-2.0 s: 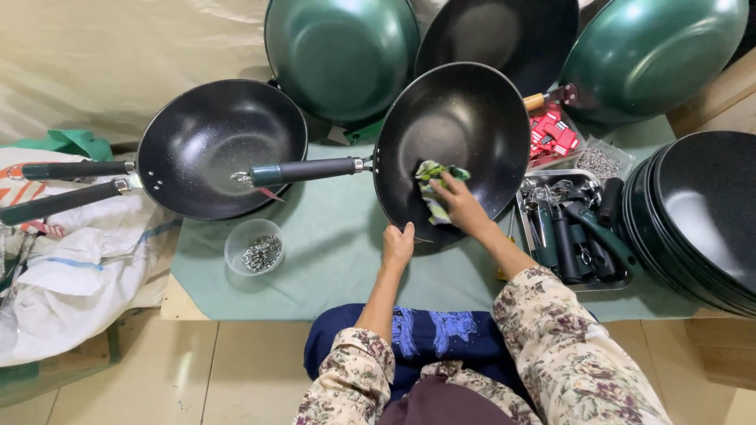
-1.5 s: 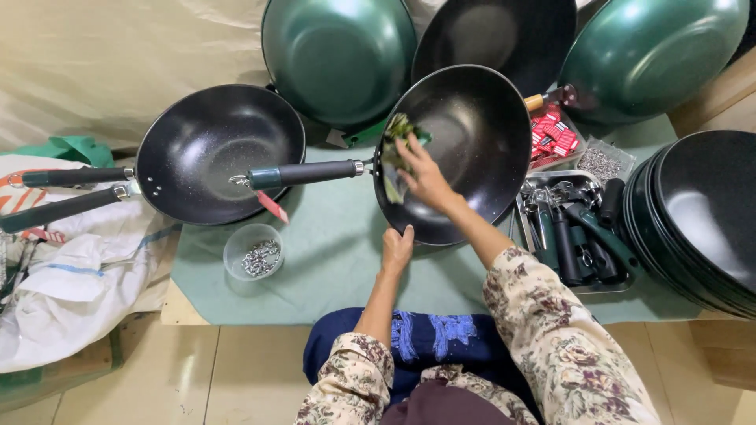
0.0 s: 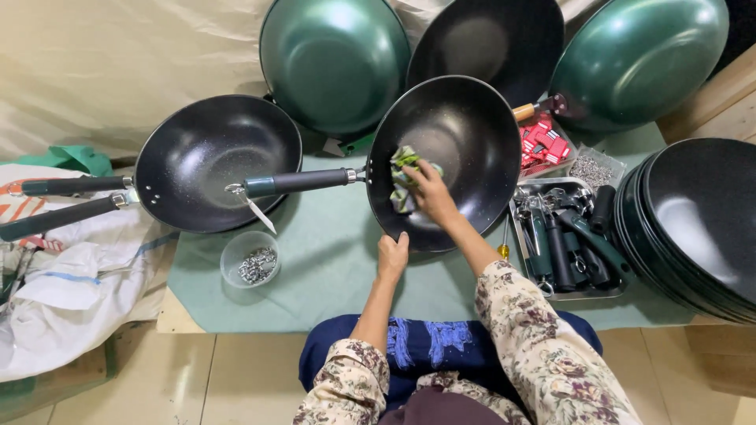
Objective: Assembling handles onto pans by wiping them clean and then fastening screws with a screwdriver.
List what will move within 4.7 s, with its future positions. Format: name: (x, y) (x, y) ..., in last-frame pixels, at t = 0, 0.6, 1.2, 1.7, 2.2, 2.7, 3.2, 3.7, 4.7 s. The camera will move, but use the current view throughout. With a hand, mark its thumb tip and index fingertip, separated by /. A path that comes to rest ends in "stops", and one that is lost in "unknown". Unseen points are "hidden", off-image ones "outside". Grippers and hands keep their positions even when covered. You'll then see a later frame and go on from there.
green patterned cloth: (406, 177) (379, 145) (340, 153) (318, 177) (395, 155) (427, 215) (414, 176) (476, 124) (433, 217)
right hand: (410, 186)/(403, 166) (381, 161)/(390, 128) (344, 159)/(338, 135) (330, 194)/(311, 187) (401, 162)/(416, 138) (430, 227)/(424, 223) (415, 197)/(398, 178) (476, 142)/(472, 118) (433, 241)/(418, 222)

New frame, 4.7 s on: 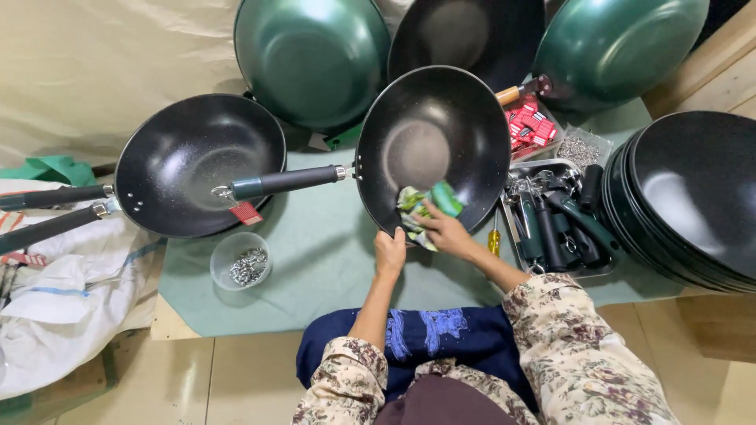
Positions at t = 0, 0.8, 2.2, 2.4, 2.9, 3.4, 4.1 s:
black wok with dark handle and red tag: (433, 155) (420, 156) (407, 163) (410, 163) (404, 174) (280, 180) (206, 171)
green patterned cloth: (424, 210) (418, 217) (464, 267) (466, 258) stops
left hand: (397, 229)/(396, 233) (394, 231)/(394, 232) (394, 231)/(390, 230) (391, 231)/(389, 233) (377, 247)/(375, 247) (276, 255)/(274, 254) (197, 229)/(198, 228)
right hand: (427, 233)/(410, 215) (418, 235)/(409, 228) (476, 269)/(465, 269) (473, 242)/(465, 222) (461, 240)/(447, 230) (367, 231)/(353, 227) (296, 199)/(269, 182)

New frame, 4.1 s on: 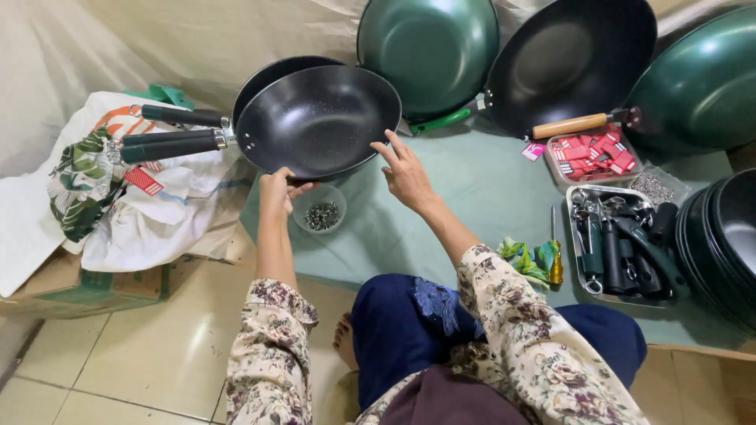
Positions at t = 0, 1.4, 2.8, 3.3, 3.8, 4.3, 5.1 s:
handleless wok, green outside and black inside: (741, 242) (741, 242) outside outside outside outside (684, 232)
left hand: (292, 173)/(289, 174) (283, 171)/(252, 168) (670, 267)/(689, 244) (710, 257)/(715, 228) (731, 263)/(716, 225) (738, 258)/(730, 216) (529, 278)/(525, 260)
right hand: (386, 167)/(371, 145) (382, 186)/(365, 149) outside outside outside outside (735, 253)/(755, 230)

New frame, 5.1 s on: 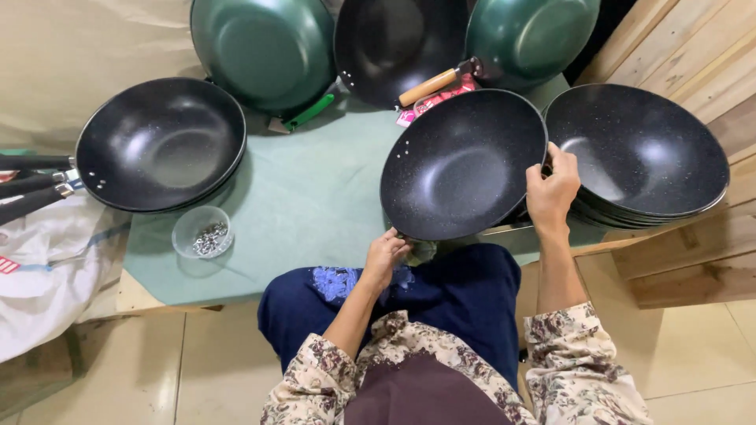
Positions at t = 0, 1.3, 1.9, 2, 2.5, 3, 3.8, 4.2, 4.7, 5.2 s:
handleless wok, green outside and black inside: (464, 164) (391, 155) (338, 150) (329, 157) (324, 173) (340, 177) (362, 162) (353, 157) stops
left hand: (406, 241)/(403, 225) (358, 213)/(361, 224) (270, 164)/(274, 161) (261, 164)/(261, 164) (250, 189)/(251, 194) (266, 191)/(275, 194) (341, 211)/(346, 222) (334, 208)/(338, 216) (331, 203)/(335, 211) (343, 208)/(338, 210)
right hand: (540, 168)/(547, 144) (412, 126)/(415, 100) (411, 175)/(414, 169) (401, 180)/(405, 173) (397, 192)/(398, 184) (408, 179)/(403, 189) (424, 188)/(423, 192) (407, 193)/(408, 196) (407, 200)/(406, 202) (403, 218)/(405, 207)

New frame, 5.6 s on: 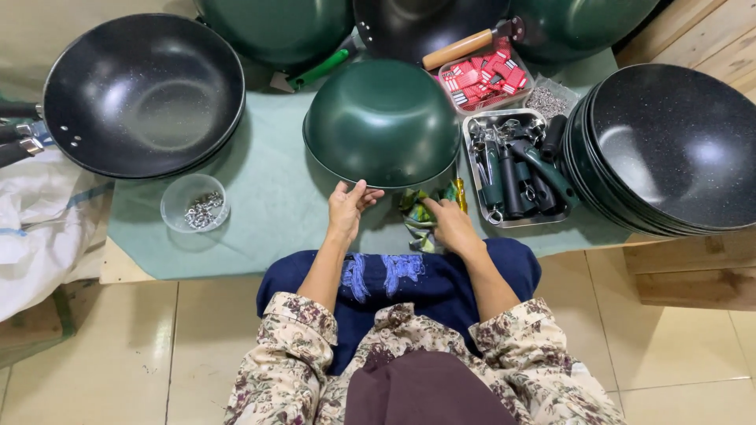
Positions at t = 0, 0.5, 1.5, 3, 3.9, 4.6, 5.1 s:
green patterned cloth: (419, 217) (392, 213) (384, 213) (386, 218) (399, 219) stops
metal handle bracket: hidden hidden hidden hidden hidden (466, 154) (472, 128)
left hand: (363, 182)/(360, 179) (363, 184)/(360, 182) (361, 189)/(358, 187) (357, 197)/(350, 197) (410, 171)/(424, 167) (465, 158)/(467, 148) (466, 150)/(462, 135)
right hand: (437, 227)/(424, 201) (397, 207)/(405, 214) (384, 199)/(402, 206) (386, 224)/(380, 220) (498, 156)/(492, 150) (461, 161)/(464, 146) (484, 128)/(476, 123)

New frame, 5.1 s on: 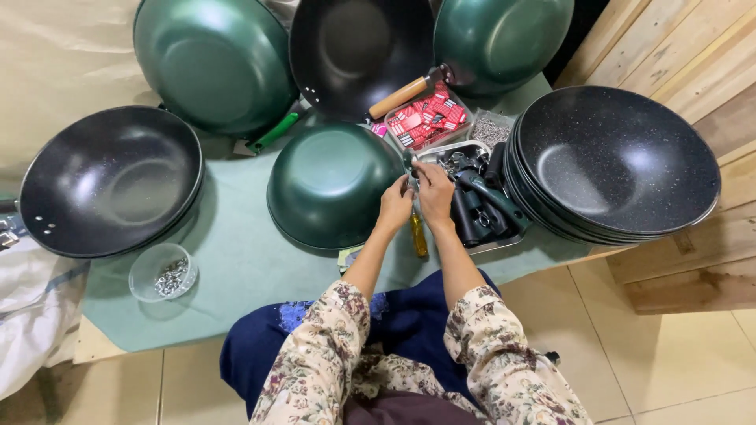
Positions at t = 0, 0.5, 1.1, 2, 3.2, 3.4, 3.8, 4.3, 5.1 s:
metal handle bracket: (410, 169) (351, 183) (345, 180) stops
clear round plastic cup of screws: (163, 274) (163, 274) (163, 274) (163, 274) (264, 265) (282, 265) (281, 274) stops
left hand: (410, 189)/(407, 175) (355, 197)/(358, 190) (337, 202)/(339, 194) (152, 299)/(142, 291) (261, 277)/(251, 246) (278, 271)/(279, 241) (291, 249)/(293, 244) (312, 259)/(313, 261) (300, 266)/(306, 252)
right hand: (420, 168)/(412, 163) (372, 187)/(367, 177) (362, 195)/(357, 180) (222, 277)/(202, 283) (287, 277)/(272, 257) (306, 279)/(294, 257) (312, 283)/(308, 262) (320, 275)/(318, 262) (304, 260)/(298, 253)

